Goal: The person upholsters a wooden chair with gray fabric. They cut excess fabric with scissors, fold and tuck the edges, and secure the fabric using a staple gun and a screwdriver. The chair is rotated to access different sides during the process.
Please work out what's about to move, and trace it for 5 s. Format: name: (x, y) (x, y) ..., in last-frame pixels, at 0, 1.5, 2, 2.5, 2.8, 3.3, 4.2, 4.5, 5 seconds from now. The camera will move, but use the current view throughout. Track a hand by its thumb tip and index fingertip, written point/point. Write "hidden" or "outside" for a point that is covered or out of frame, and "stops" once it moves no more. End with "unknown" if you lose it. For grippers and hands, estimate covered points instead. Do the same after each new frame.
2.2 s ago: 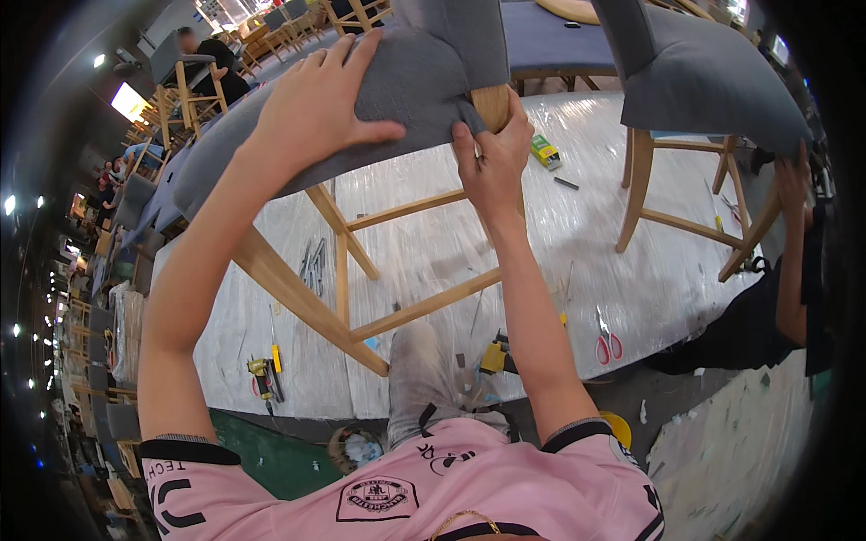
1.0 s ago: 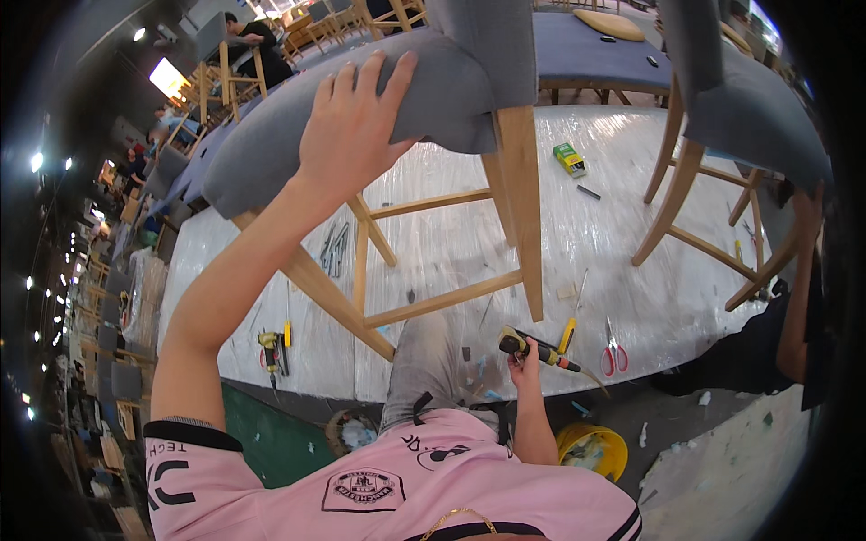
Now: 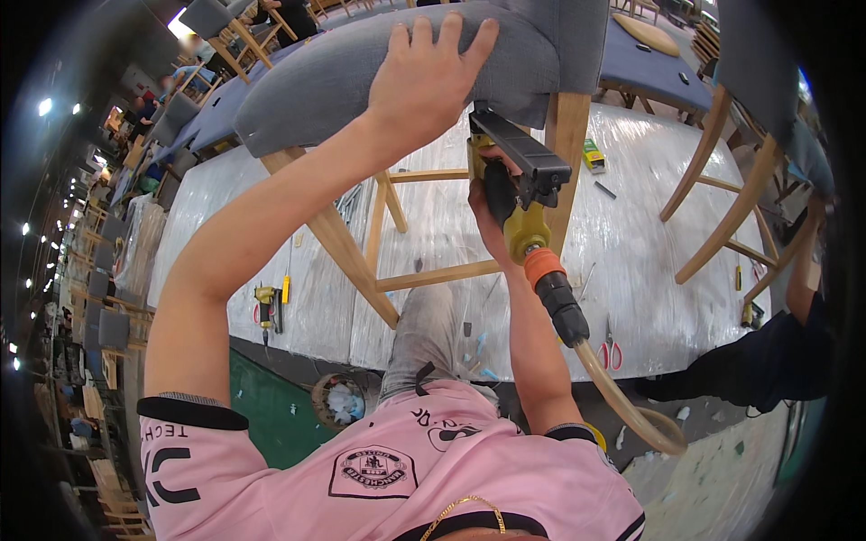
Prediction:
wooden chair with gray fabric: (487, 81) (456, 66) (464, 73) (468, 73) (460, 34) (457, 26) (468, 76) (448, 95) (481, 94)
yellow and black pneumatic staple gun with orange coupling: (514, 183) (476, 162) (459, 162) (467, 189) (543, 225) (593, 247) (592, 246) (567, 194) (567, 178)
left hand: (455, 84)/(490, 25) (450, 82)/(459, 11) (429, 76)/(467, 28) (451, 74)/(483, 24) (450, 47)/outside (442, 43)/outside (469, 79)/(487, 16) (487, 44)/(438, 3) (480, 114)/(489, 33)
right hand: (475, 186)/(485, 154) (467, 170)/(471, 138) (451, 176)/(451, 147) (481, 190)/(488, 149) (528, 223)/(546, 177) (565, 243)/(584, 239) (553, 242)/(577, 242) (514, 192)/(531, 189) (510, 186)/(526, 177)

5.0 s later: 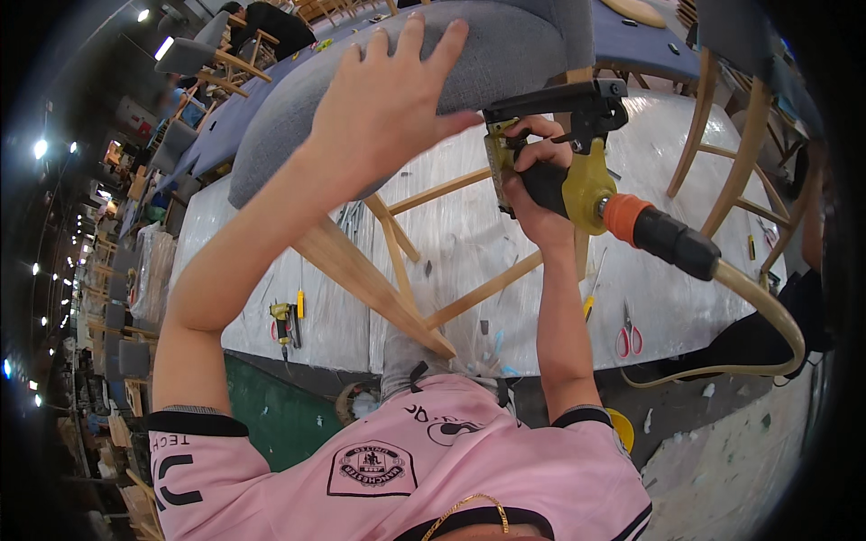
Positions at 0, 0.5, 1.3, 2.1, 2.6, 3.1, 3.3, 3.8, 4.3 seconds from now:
wooden chair with gray fabric: (460, 88) (467, 92) (451, 90) (429, 79) (434, 81) (420, 72) (445, 59) (429, 74) (423, 82)
yellow and black pneumatic staple gun with orange coupling: (555, 162) (529, 206) (511, 194) (528, 194) (498, 194) (442, 193) (435, 180) (489, 208) (471, 196)
left hand: (462, 108)/(459, 24) (431, 122)/(471, 35) (440, 120)/(445, 12) (415, 112)/(401, 29) (397, 126)/(414, 41) (349, 88)/(295, 20) (369, 117)/(341, 35) (388, 130)/(383, 45) (376, 133)/(385, 47)
right hand: (503, 178)/(518, 167) (487, 214)/(497, 188) (478, 205)/(475, 172) (473, 206)/(484, 202) (455, 216)/(460, 202) (433, 190)/(432, 182) (422, 212)/(436, 186) (448, 210)/(455, 174) (431, 219)/(431, 209)

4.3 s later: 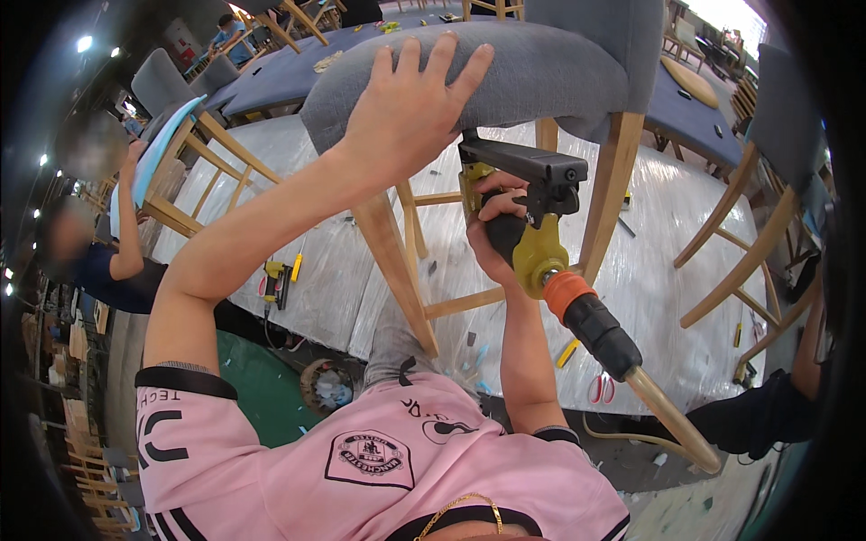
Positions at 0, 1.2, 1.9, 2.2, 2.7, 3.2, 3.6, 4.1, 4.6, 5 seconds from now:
wooden chair with gray fabric: (507, 92) (475, 79) (493, 81) (480, 81) (484, 85) (480, 85) (477, 85) (461, 81) (472, 86) (456, 79)
yellow and black pneumatic staple gun with orange coupling: (517, 206) (522, 210) (503, 202) (515, 227) (486, 216) (494, 226) (475, 224) (474, 230) (470, 212) (484, 219)
left hand: (446, 122)/(488, 50) (437, 113)/(434, 27) (400, 131)/(442, 45) (406, 129)/(431, 43) (402, 130)/(436, 50) (394, 138)/(409, 48) (390, 132)/(415, 52) (378, 135)/(393, 56) (372, 133)/(399, 58) (353, 135)/(372, 65)
right hand: (474, 216)/(480, 206) (462, 209)/(476, 208) (453, 213)/(465, 209) (457, 231)/(471, 230) (432, 222)/(443, 219) (445, 236)/(454, 233) (425, 231)/(435, 224) (424, 240)/(432, 237) (417, 233)/(424, 225) (427, 240)/(437, 233)

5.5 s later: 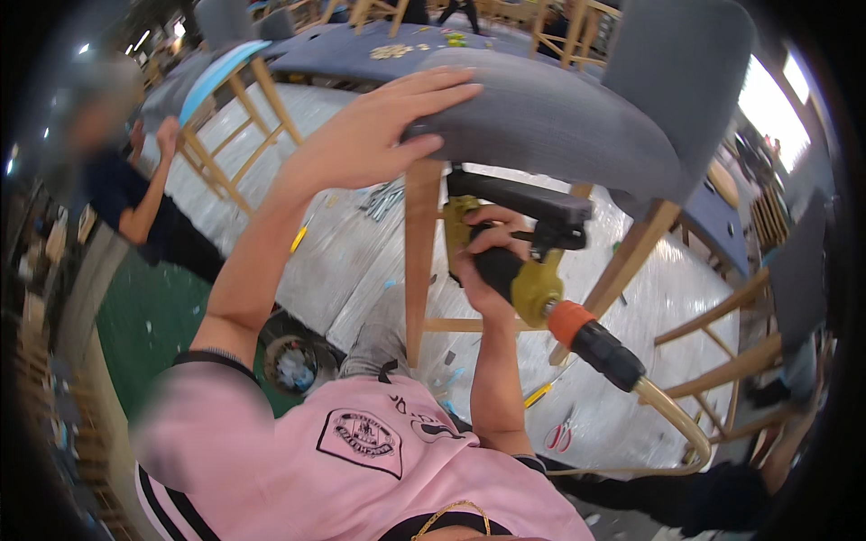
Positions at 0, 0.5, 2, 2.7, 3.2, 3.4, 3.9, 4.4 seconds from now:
wooden chair with gray fabric: (548, 135) (569, 151) (553, 144) (546, 141) (576, 162) (572, 157) (584, 142) (587, 138)
yellow and black pneumatic staple gun with orange coupling: (511, 246) (527, 273) (638, 272) (638, 278) (631, 267) (630, 256) (606, 289) (493, 399)
left hand: (436, 138)/(475, 90) (635, 173)/(630, 107) (624, 178)/(658, 139) (617, 172)/(654, 128) (630, 159)/(637, 112) (635, 138)/(631, 110) (638, 120)/(636, 112) (636, 109)/(638, 113)
right hand: (450, 258)/(467, 241) (503, 268)/(517, 251) (602, 263)/(619, 270) (604, 265)/(620, 270) (592, 262)/(612, 266) (593, 257)/(610, 261) (567, 280)/(587, 285) (489, 388)/(493, 390)

